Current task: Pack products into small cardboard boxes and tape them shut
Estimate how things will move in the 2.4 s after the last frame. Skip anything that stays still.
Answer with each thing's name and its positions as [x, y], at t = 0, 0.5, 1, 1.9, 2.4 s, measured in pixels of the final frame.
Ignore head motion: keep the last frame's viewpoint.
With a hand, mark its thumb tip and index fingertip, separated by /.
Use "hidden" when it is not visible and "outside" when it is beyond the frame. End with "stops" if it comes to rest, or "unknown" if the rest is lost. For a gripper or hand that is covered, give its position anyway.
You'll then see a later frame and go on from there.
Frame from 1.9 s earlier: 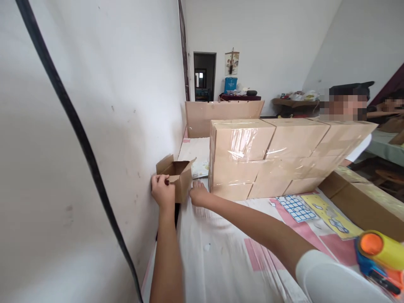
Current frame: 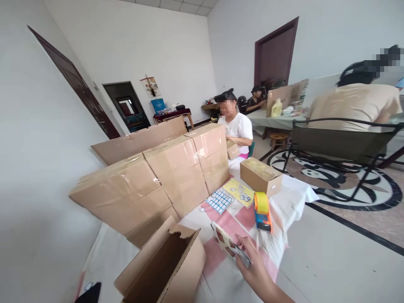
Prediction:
small cardboard box: hidden hidden [189, 276] [198, 283] [196, 284]
white and brown snack pouch: [229, 244] [246, 209] [203, 208] [171, 260] [171, 277]
right hand: [239, 254]/[234, 237] [253, 222]/[249, 213] [216, 218]/[213, 209] [194, 256]/[187, 246] [197, 269]/[187, 269]

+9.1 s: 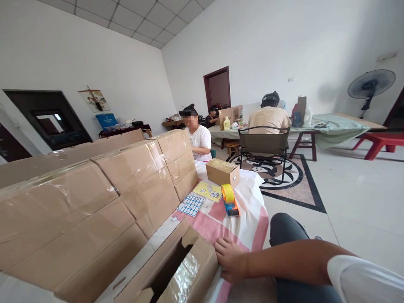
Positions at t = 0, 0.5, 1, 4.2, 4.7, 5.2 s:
small cardboard box: hidden hidden [169, 297] [171, 257] [174, 267] [169, 270]
right hand: [221, 276]/[215, 258] [221, 280]/[213, 260] [190, 217]/[185, 221] [201, 255]/[188, 230] [198, 254]/[193, 238] [196, 256]/[196, 239]

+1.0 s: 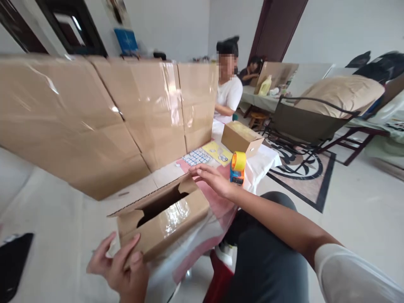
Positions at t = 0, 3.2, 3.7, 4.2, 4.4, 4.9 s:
small cardboard box: [162, 221] [169, 195] [170, 203] [166, 202] [165, 200] [157, 201]
right hand: [196, 170]/[190, 172] [197, 207]/[191, 182] [194, 204]/[193, 190] [192, 205]/[195, 191] [208, 181]/[210, 173] [237, 161]/[245, 155]

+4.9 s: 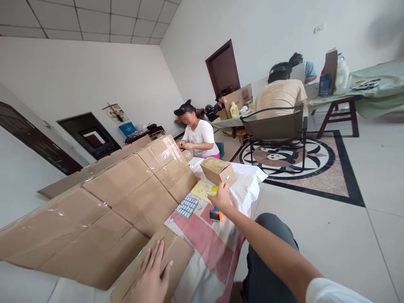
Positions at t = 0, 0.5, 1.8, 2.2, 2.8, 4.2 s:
tape dispenser with yellow roll: [215, 203] [216, 203] [209, 201] [212, 204] hidden [201, 210]
left hand: [166, 260]/[163, 243] [188, 237]/[185, 228] [211, 211]/[215, 215] [217, 232]/[221, 239] [173, 251]/[158, 241] [128, 297]/[124, 287]
right hand: [213, 196]/[218, 187] [208, 196]/[214, 186] [211, 185]/[211, 196] [216, 176]/[211, 188] unknown

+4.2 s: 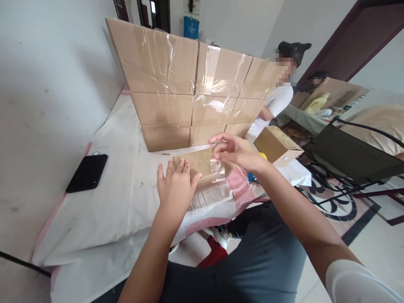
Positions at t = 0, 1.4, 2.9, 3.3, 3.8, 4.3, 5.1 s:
small cardboard box: [198, 168] [202, 168] [200, 168] [201, 168] [196, 170] [204, 167] [205, 164]
strip of clear tape: [215, 162] [199, 159] [211, 163] [207, 162] [203, 161] [212, 159] [212, 159]
left hand: [197, 173]/[188, 164] [196, 174]/[188, 163] [208, 179]/[206, 163] [205, 178]/[210, 166] [205, 177]/[211, 165] [203, 180]/[216, 173] [203, 177]/[216, 174]
right hand: [214, 158]/[212, 144] [199, 156]/[194, 144] [210, 154]/[208, 143] [203, 154]/[201, 144] [203, 155]/[204, 138] [255, 141]/[251, 141] [245, 149]/[247, 150]

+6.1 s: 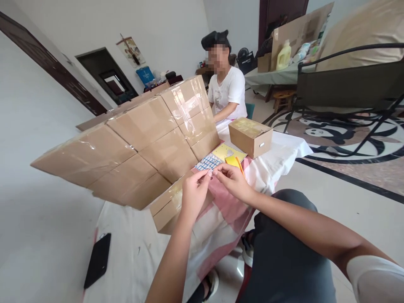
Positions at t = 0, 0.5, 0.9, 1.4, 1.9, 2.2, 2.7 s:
small cardboard box: [174, 205] [174, 205] [174, 205] [174, 205] [183, 203] stops
small white label sticker: [213, 173] [228, 167] [250, 153] [219, 170] [204, 180] [209, 173] hidden
left hand: [211, 174]/[214, 172] [228, 141]/[224, 142] [234, 147]/[230, 146] [182, 171]/[176, 178] [168, 192]/[167, 202] stops
right hand: [213, 171]/[214, 176] [230, 166]/[231, 172] [248, 152]/[248, 158] [222, 172]/[221, 175] [207, 181]/[204, 185] [205, 171]/[201, 181] unknown

